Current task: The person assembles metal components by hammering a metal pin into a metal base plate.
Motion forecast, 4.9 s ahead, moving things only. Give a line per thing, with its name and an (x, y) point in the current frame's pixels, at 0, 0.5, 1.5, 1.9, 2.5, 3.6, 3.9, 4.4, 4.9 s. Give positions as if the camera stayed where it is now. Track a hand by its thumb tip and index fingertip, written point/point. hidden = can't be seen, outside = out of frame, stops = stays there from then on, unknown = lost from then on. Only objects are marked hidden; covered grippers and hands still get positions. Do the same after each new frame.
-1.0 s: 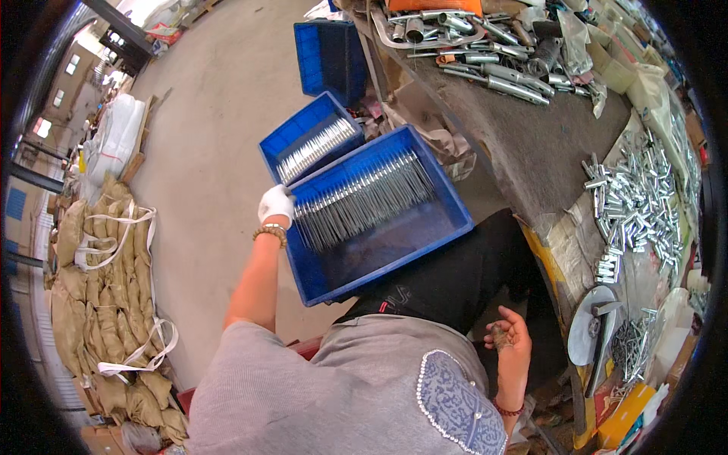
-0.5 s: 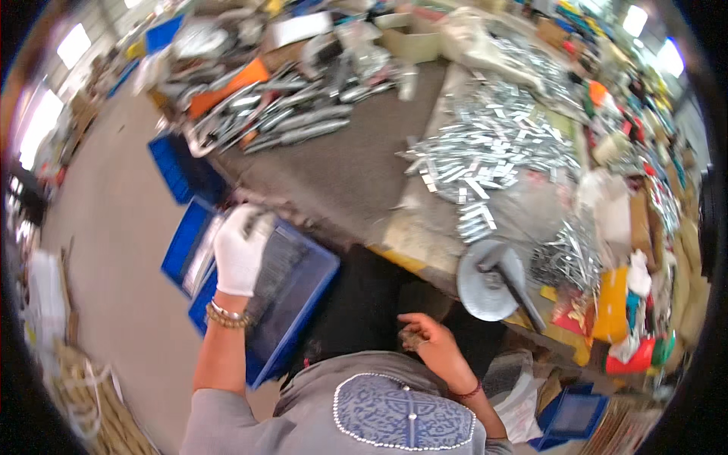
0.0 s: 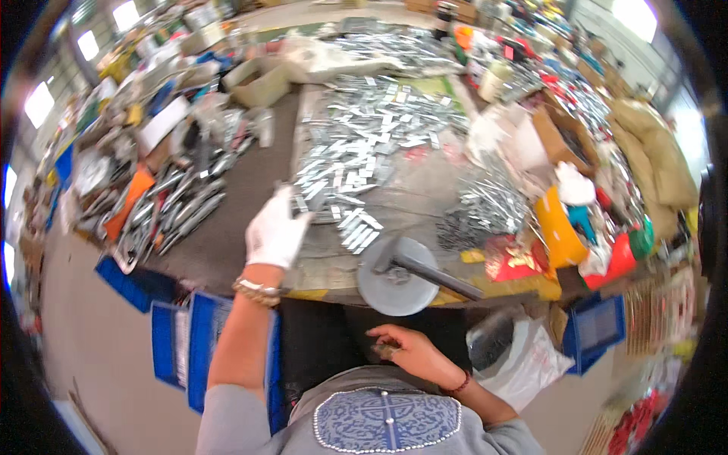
silver metal sleeve: hidden (320, 243) (368, 282) (369, 284) (373, 291) (376, 292) stops
thin metal pin: hidden hidden (389, 289) (390, 287) (391, 293) (404, 291) (406, 290) (407, 290) hidden
left hand: (308, 214)/(286, 192) (307, 257)/(304, 237) (365, 288)/(360, 279) (363, 291)/(363, 280) (366, 295)/(367, 285) (370, 296)/(369, 287) stops
right hand: (376, 352)/(368, 334) (485, 264)/(485, 246) (413, 300)/(408, 291) (414, 302)/(409, 291) (413, 299)/(408, 294) (457, 259)/(456, 248) (451, 262)/(453, 250) (391, 290)/(378, 261) (396, 290)/(377, 257)

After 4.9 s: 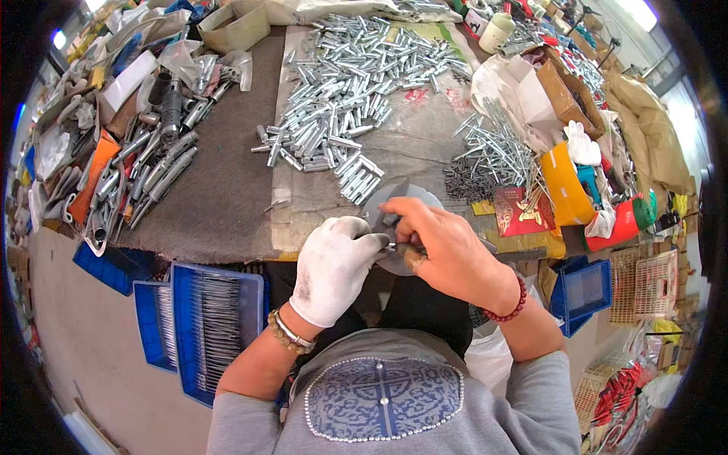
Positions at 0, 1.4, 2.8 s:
silver metal sleeve: (389, 247) (383, 245) (374, 250)
thin metal pin: hidden (418, 248) (388, 285)
left hand: (378, 253)/(381, 243) (376, 251)/(376, 240) (362, 267)/(357, 246)
right hand: (408, 248)/(388, 209) (462, 244)/(452, 215) (395, 311)/(392, 296)

